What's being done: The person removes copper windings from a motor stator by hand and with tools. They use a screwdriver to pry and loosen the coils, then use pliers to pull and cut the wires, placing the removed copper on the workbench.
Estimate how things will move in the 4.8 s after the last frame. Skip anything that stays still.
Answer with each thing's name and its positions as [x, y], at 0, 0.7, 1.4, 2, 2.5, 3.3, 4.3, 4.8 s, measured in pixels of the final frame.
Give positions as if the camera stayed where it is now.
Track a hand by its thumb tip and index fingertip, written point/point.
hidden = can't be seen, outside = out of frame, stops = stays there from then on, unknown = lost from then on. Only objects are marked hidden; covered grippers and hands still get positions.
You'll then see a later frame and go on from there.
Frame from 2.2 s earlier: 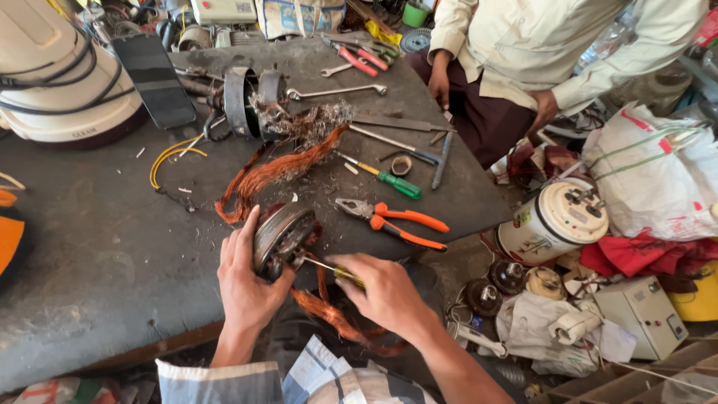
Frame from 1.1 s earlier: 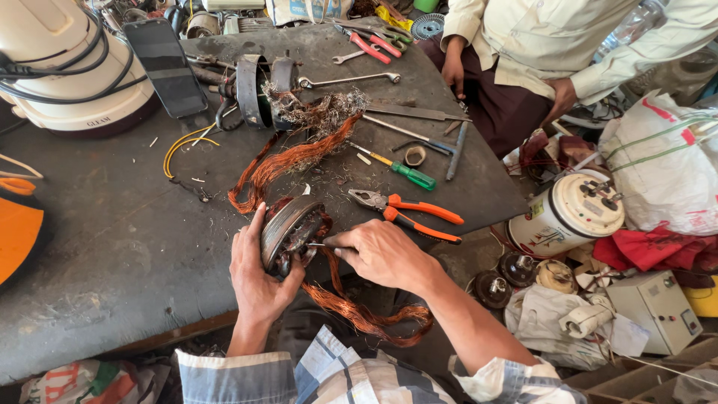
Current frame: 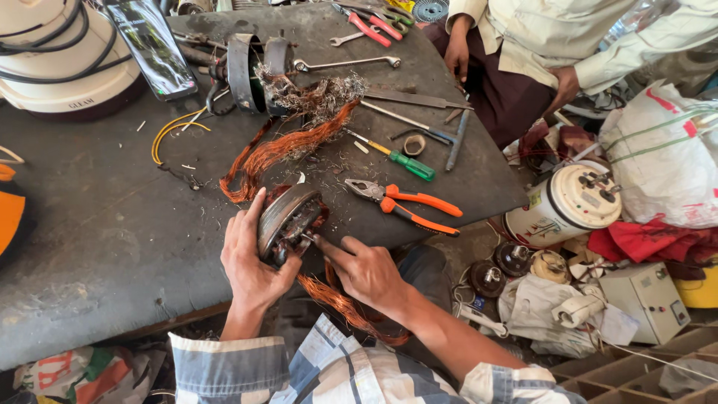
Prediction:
round motor stator: [289, 223] [279, 225] [279, 223] [290, 216] [284, 210] [287, 202] [285, 210] [287, 213]
yellow-handled screwdriver: [311, 238] [318, 245] [349, 248] [379, 219] [345, 233] [335, 216] [327, 232] [313, 239]
looped copper wire bundle: [350, 311] [337, 319] [340, 316] [355, 244] [394, 169] [320, 117] stops
left hand: [290, 251]/[259, 189] [273, 250]/[246, 192] [274, 244]/[244, 190] [297, 234]/[246, 174] [299, 217]/[239, 168] [293, 233]/[235, 175] [271, 226]/[251, 174] [275, 223]/[251, 174]
right hand: [331, 262]/[316, 236] [324, 252]/[313, 237] [350, 254]/[349, 242] [382, 231]/[382, 216] [325, 216]/[329, 195] [321, 226]/[313, 177] [340, 257]/[328, 223] [323, 259]/[312, 239]

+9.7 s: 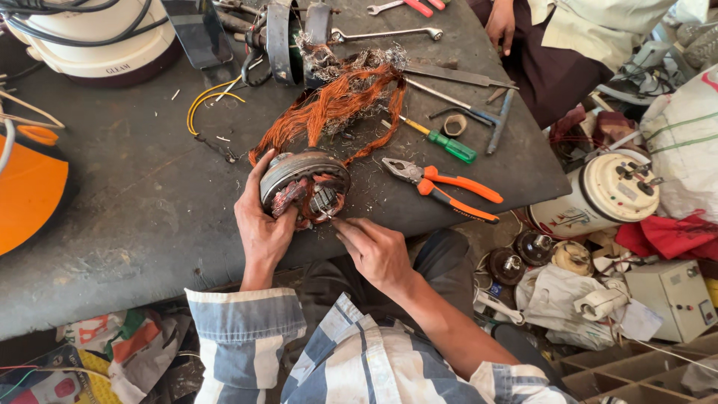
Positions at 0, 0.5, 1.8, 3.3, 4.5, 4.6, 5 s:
left hand: [294, 195]/[273, 150] [285, 198]/[271, 150] [278, 198]/[268, 147] [296, 188]/[271, 150] [306, 209]/[270, 146] stops
right hand: [339, 235]/[336, 219] [336, 233]/[335, 219] [335, 231]/[328, 225] [324, 236]/[331, 221] [349, 239]/[340, 215] [349, 236]/[338, 213] [348, 229]/[339, 207]

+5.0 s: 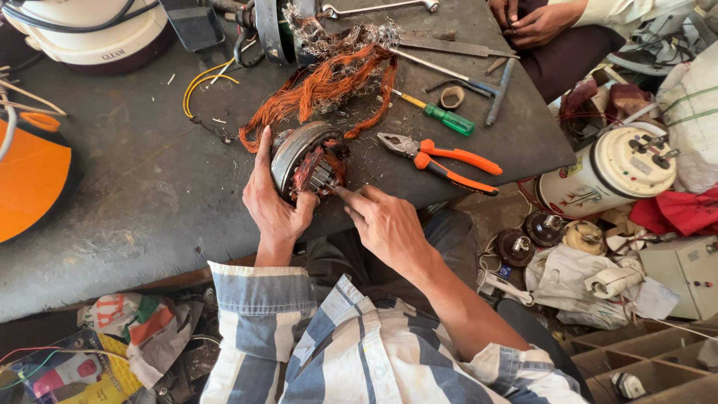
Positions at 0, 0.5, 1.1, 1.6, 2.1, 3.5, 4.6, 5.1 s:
yellow-handled screwdriver: [332, 189] [331, 188] [331, 186] [329, 184] [328, 183] [430, 137] [421, 128] [421, 128]
orange-handled pliers: [433, 158] [433, 158] [433, 158] [433, 158] [433, 158] [433, 158] [441, 180] [385, 198]
left hand: [306, 188]/[263, 125] [304, 184]/[262, 124] [302, 186]/[262, 125] [294, 180]/[260, 122] [285, 183]/[258, 123] [311, 194]/[278, 128] [310, 192]/[275, 124] [315, 189]/[273, 125]
right hand: [348, 209]/[338, 188] [349, 205]/[338, 189] [350, 204]/[337, 188] [346, 203]/[337, 190] [343, 202]/[335, 190] [438, 146]/[429, 125] [464, 209]/[463, 189] [411, 220]/[407, 193]

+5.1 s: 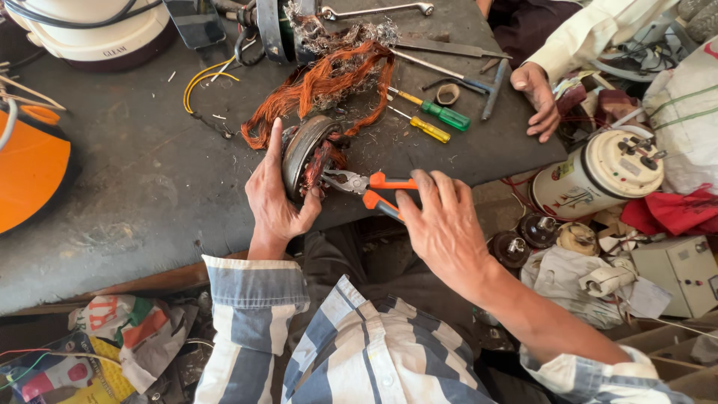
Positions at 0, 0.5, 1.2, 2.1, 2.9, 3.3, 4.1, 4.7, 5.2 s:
round motor stator: [312, 157] [313, 156] [314, 157] [307, 154] [294, 154] [298, 156] [304, 153] [304, 152] [310, 156]
yellow-handled screwdriver: [420, 123] [420, 123] [420, 123] [420, 123] [420, 123] [413, 118] [366, 156] [375, 165] [386, 186]
orange-handled pliers: [384, 192] [382, 192] [384, 197] [373, 214] [415, 153] stops
left hand: [313, 185]/[273, 121] [315, 185]/[275, 120] [315, 184]/[274, 122] [304, 179]/[266, 117] [278, 173]/[251, 114] [283, 175]/[260, 116] [296, 179]/[263, 110] [291, 176]/[269, 111] [298, 186]/[277, 117]
right hand: [408, 215]/[405, 189] [407, 217]/[406, 192] [414, 221]/[396, 201] [388, 246]/[382, 247] [423, 180]/[424, 150] [425, 133]/[422, 110] [369, 166]/[367, 143] [373, 166]/[372, 149] [379, 188]/[373, 169]

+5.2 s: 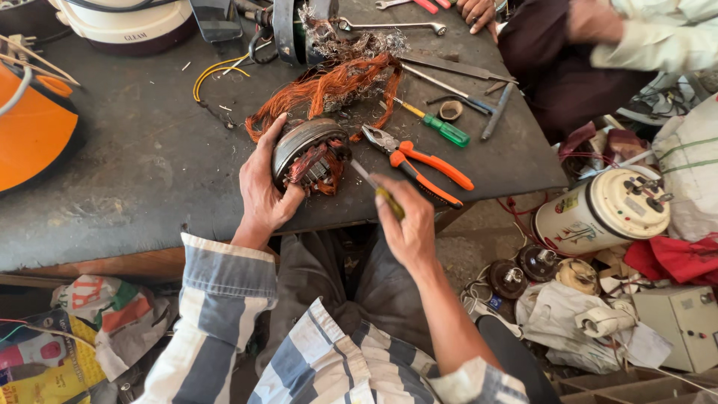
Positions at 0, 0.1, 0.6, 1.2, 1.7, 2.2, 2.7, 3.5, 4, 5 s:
yellow-handled screwdriver: [379, 190] [362, 202] [332, 188] [351, 197] [328, 183] [327, 182] [349, 186] [326, 179] [328, 186] [330, 187]
right hand: [376, 196]/[372, 177] [366, 209]/[361, 189] [344, 211]/[335, 190] [357, 214]/[333, 192] [353, 211]/[337, 193] [358, 212]/[341, 196] [369, 213]/[342, 195] [362, 204]/[335, 186] [348, 205]/[335, 187] [347, 202]/[342, 186]

